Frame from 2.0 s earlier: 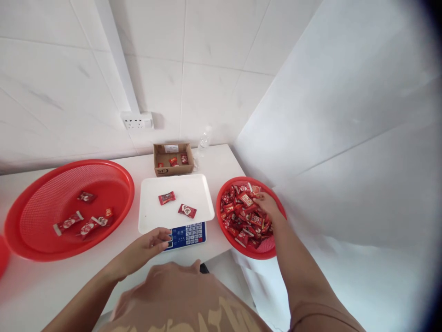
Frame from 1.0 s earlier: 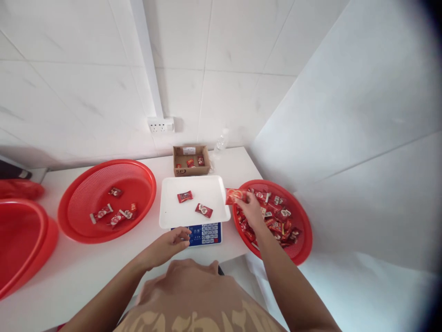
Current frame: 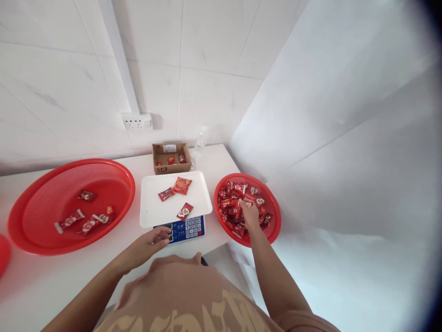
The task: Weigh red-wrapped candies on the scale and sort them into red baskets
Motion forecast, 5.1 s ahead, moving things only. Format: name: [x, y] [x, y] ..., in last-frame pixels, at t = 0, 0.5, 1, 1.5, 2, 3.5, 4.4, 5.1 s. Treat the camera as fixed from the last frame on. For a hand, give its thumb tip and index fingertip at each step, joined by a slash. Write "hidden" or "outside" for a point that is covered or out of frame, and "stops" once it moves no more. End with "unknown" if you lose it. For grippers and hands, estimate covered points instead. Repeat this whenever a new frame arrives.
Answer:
dark red wrapped candy: [166, 194] [166, 194] [166, 194] [166, 194] [166, 194] [166, 194] hidden [134, 197]
red candy with white logo: [184, 211] [184, 211] [184, 211] [184, 212] [184, 208] hidden [69, 214] [69, 214]
square orange-red packet: [182, 185] [182, 185] [182, 185] [182, 185] [182, 185] [182, 185] [183, 186] [138, 197]
slim red and gold candy bar: hidden [187, 218] [52, 236] stops
long red and white candy bar: [247, 200] [193, 212] [227, 206] [237, 212] [237, 212] hidden hidden hidden
left hand: [169, 239]/[171, 233] [186, 223]/[186, 225] [163, 225]/[162, 218] [161, 239]/[161, 234] [122, 225]/[120, 214] [151, 209]/[159, 207] [180, 184]/[177, 177] [138, 199]/[132, 191]
right hand: [240, 199]/[242, 200] [193, 208]/[192, 207] [223, 205]/[224, 200] [180, 223]/[177, 217] [187, 209]/[183, 202] [214, 211]/[217, 204] stops

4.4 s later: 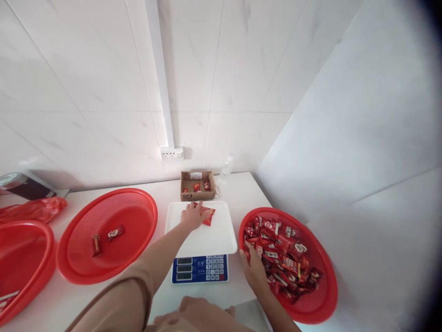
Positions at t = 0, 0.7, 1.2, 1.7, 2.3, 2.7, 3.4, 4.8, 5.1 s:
dark red wrapped candy: hidden [162, 221] [101, 240] stops
square orange-red packet: [207, 215] [165, 221] [118, 243] stops
cream packet with red edges: hidden hidden hidden hidden hidden hidden hidden [233, 246] [193, 250]
left hand: [204, 213]/[202, 205] [165, 224]/[160, 216] unknown
right hand: [242, 251]/[243, 242] [242, 250]/[243, 242] [254, 259]/[259, 243] [265, 255]/[261, 247] [266, 249]/[264, 237] [263, 252]/[266, 245] [274, 248]/[275, 245] [235, 234]/[236, 233] [201, 236]/[203, 238]

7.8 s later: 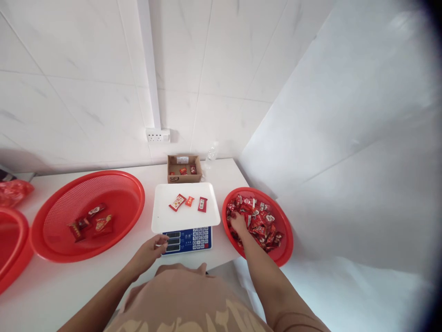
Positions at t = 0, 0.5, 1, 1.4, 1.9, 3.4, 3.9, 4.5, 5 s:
dark red candy with white label: [202, 204] [202, 204] [202, 204] [202, 204] [202, 204] [202, 204] [195, 204] [193, 198] [196, 202]
flat red packet: hidden hidden [233, 214] [244, 213] [187, 223] [181, 214] [181, 214] [182, 210] [185, 207]
left hand: [168, 243]/[169, 240] [171, 243]/[172, 239] [173, 243]/[174, 240] [172, 243]/[172, 240] [187, 233]/[186, 233] [170, 243]/[168, 243] [162, 243]/[162, 243] [164, 245]/[164, 244] [166, 243]/[166, 243]

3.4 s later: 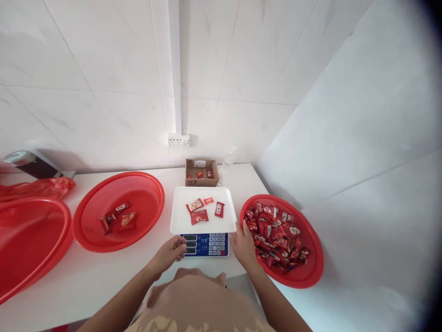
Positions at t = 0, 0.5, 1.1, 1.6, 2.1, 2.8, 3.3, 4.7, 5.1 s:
dark red candy with white label: [220, 209] [214, 209] [213, 202] [220, 207] stops
red mesh basket: hidden hidden hidden hidden hidden hidden hidden [72, 237] [109, 230]
left hand: [189, 245]/[187, 245] [182, 244]/[181, 244] [183, 246]/[183, 245] [186, 245]/[185, 245] [188, 247]/[187, 245] [189, 245]/[188, 244] [191, 246]/[189, 244] [136, 227]/[125, 217] [158, 231]/[157, 220]
right hand: [232, 235]/[236, 223] [210, 218]/[212, 207] [199, 217]/[192, 209] [248, 223]/[243, 219] [246, 223]/[248, 224] unknown

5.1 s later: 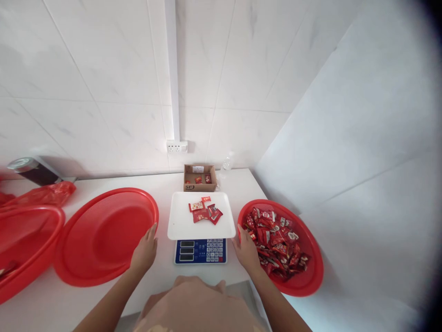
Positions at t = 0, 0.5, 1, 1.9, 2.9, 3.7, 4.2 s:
cream packet with red edges: [196, 207] [198, 206] [176, 198] [141, 186] stops
dark red candy with white label: [215, 216] [215, 216] [215, 216] [215, 216] [205, 201] hidden hidden
flat red packet: [200, 215] [203, 215] [195, 214] [122, 210] stops
red mesh basket: [106, 236] [126, 225] [126, 225] [125, 230] [126, 229] [124, 221] [130, 194]
left hand: [155, 237]/[155, 225] [203, 225]/[203, 207] [192, 218]/[197, 212] [151, 255]/[152, 243] [156, 253]/[158, 243] [152, 244]/[153, 236] [154, 212]/[149, 204]
right hand: [234, 239]/[237, 225] [234, 238]/[237, 226] [235, 237]/[238, 227] [230, 241]/[232, 228] [203, 207]/[204, 206] [209, 209]/[210, 203] [251, 242]/[261, 231]

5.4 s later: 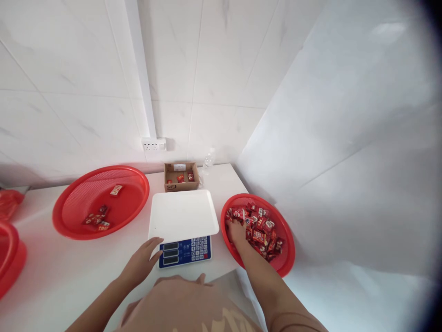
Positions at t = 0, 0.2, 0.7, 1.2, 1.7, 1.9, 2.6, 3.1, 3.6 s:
red polka-dot candy: hidden [234, 216] [199, 221] [199, 218] [187, 225] stops
red and white patterned candies: [238, 215] [240, 213] [200, 211] [184, 213] stops
left hand: [160, 250]/[163, 240] [160, 250]/[164, 242] [170, 252]/[175, 242] [158, 258]/[163, 247] [159, 259]/[164, 248] stops
right hand: [230, 225]/[226, 223] [236, 221]/[233, 218] [196, 216]/[196, 210] [194, 219]/[199, 207] [201, 216]/[204, 206] [223, 219]/[224, 212] [226, 228]/[228, 220] [229, 228]/[227, 224] [228, 229]/[226, 228]

